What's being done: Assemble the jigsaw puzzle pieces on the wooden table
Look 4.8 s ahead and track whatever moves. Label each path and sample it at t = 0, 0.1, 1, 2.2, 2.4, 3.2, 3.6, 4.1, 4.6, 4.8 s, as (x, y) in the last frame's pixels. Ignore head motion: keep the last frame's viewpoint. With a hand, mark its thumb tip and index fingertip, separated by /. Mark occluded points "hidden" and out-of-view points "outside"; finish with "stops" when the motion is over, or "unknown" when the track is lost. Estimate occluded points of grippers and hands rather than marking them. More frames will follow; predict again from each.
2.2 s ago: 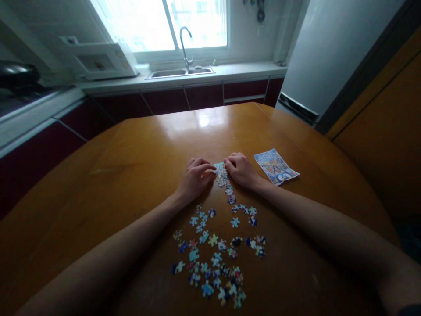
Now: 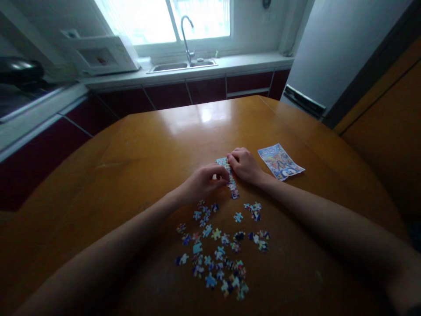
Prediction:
left hand: (227, 182)/(227, 185) (224, 177)/(224, 178) (227, 178)/(228, 177) (222, 180)/(224, 183) (221, 180)/(224, 185) (221, 181)/(223, 187) (221, 181)/(223, 187) (220, 180)/(222, 187) (219, 177)/(223, 181) (220, 176)/(219, 183)
right hand: (227, 155)/(233, 166) (228, 155)/(232, 166) (228, 155)/(232, 166) (236, 162)/(229, 166) (239, 176)/(229, 180) (238, 179)/(228, 184) (241, 176)/(229, 181) (239, 178)/(228, 184) (240, 177)/(228, 180) (240, 177)/(229, 180)

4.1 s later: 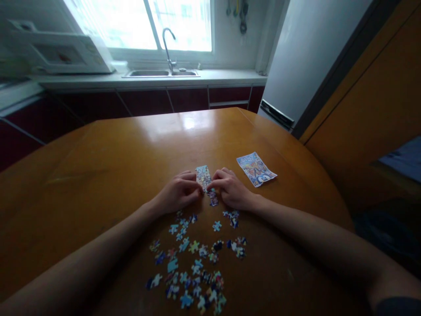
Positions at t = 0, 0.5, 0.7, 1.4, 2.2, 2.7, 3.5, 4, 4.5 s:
left hand: (200, 190)/(202, 197) (199, 187)/(203, 191) (199, 186)/(199, 193) (200, 188)/(202, 194) (197, 182)/(194, 191) (197, 183)/(195, 191) (197, 183)/(197, 191) stops
right hand: (220, 187)/(208, 193) (220, 185)/(209, 189) (220, 185)/(209, 189) (219, 187)/(207, 193) (221, 182)/(212, 185) (221, 183)/(213, 186) (239, 228)/(238, 228) (242, 230)/(241, 230) (239, 221)/(234, 224)

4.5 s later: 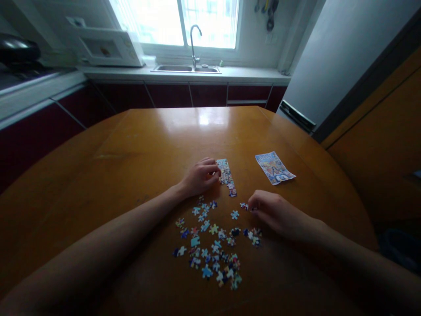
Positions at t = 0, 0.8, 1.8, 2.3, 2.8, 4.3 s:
dark blue and white puzzle piece: (253, 209) (226, 177) (225, 179) (225, 185) (224, 186) (227, 174)
left hand: (219, 173)/(219, 179) (225, 182)/(224, 182) (226, 182)/(222, 177) (218, 179)/(225, 184) (217, 179)/(225, 186) (224, 176)/(225, 176)
right hand: (256, 212)/(252, 213) (227, 179)/(226, 177) (228, 181)/(226, 182) (228, 187)/(226, 193) (227, 188)/(225, 194) (229, 175)/(228, 177)

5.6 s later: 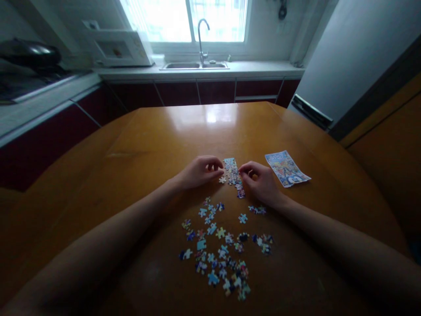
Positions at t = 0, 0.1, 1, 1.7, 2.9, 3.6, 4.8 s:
dark blue and white puzzle piece: (239, 172) (240, 172) (235, 176) (235, 184) (233, 186) (236, 181) (233, 175)
left hand: (223, 172)/(222, 171) (224, 180)/(221, 178) (232, 183)/(231, 180) (229, 181)/(230, 181) (223, 180)/(232, 186) (235, 188)/(235, 176) (235, 180)/(232, 174)
right hand: (242, 174)/(239, 174) (242, 174)/(239, 174) (235, 178)/(236, 176) (238, 186)/(234, 188) (236, 187)/(233, 192) (238, 177)/(237, 181) (236, 179)/(234, 175)

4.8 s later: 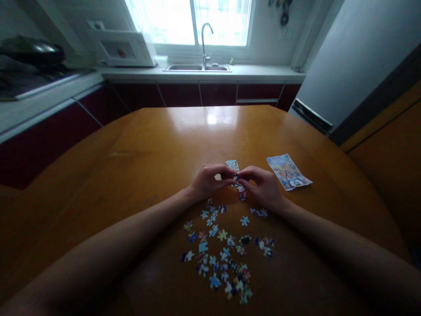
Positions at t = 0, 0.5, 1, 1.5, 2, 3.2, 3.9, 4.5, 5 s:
dark blue and white puzzle piece: (236, 177) (237, 182) (236, 189) (232, 218) hidden (234, 216) stops
purple and white puzzle piece: (222, 209) (222, 209) (222, 209) (222, 209) (223, 211) (235, 184) (234, 188) stops
left hand: (238, 182)/(235, 177) (232, 178)/(233, 179) (226, 182)/(235, 187) (224, 179)/(233, 185) (226, 179)/(233, 185) (229, 180)/(232, 181) (228, 182)/(234, 188) (224, 181)/(235, 188) (226, 185)/(238, 192)
right hand: (239, 182)/(237, 177) (241, 185)/(237, 186) (239, 192)/(236, 195) (237, 222)/(236, 226) (226, 211)/(226, 212) (239, 187)/(237, 189) (238, 191)/(234, 196) (251, 178)/(242, 183) (249, 185)/(240, 193)

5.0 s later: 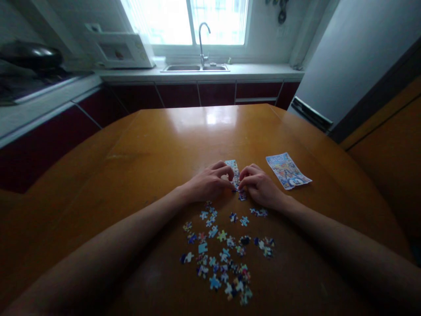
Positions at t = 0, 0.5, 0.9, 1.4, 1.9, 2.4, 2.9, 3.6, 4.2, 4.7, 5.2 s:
left hand: (225, 186)/(237, 192) (224, 184)/(238, 191) (225, 183)/(238, 190) (221, 174)/(230, 180) (223, 179)/(234, 188) (224, 180)/(235, 187) (217, 170)/(227, 172) stops
right hand: (248, 185)/(240, 193) (247, 185)/(240, 193) (245, 183)/(239, 191) (247, 180)/(238, 185) (242, 185)/(235, 191) (242, 185)/(235, 191) (250, 174)/(242, 179) stops

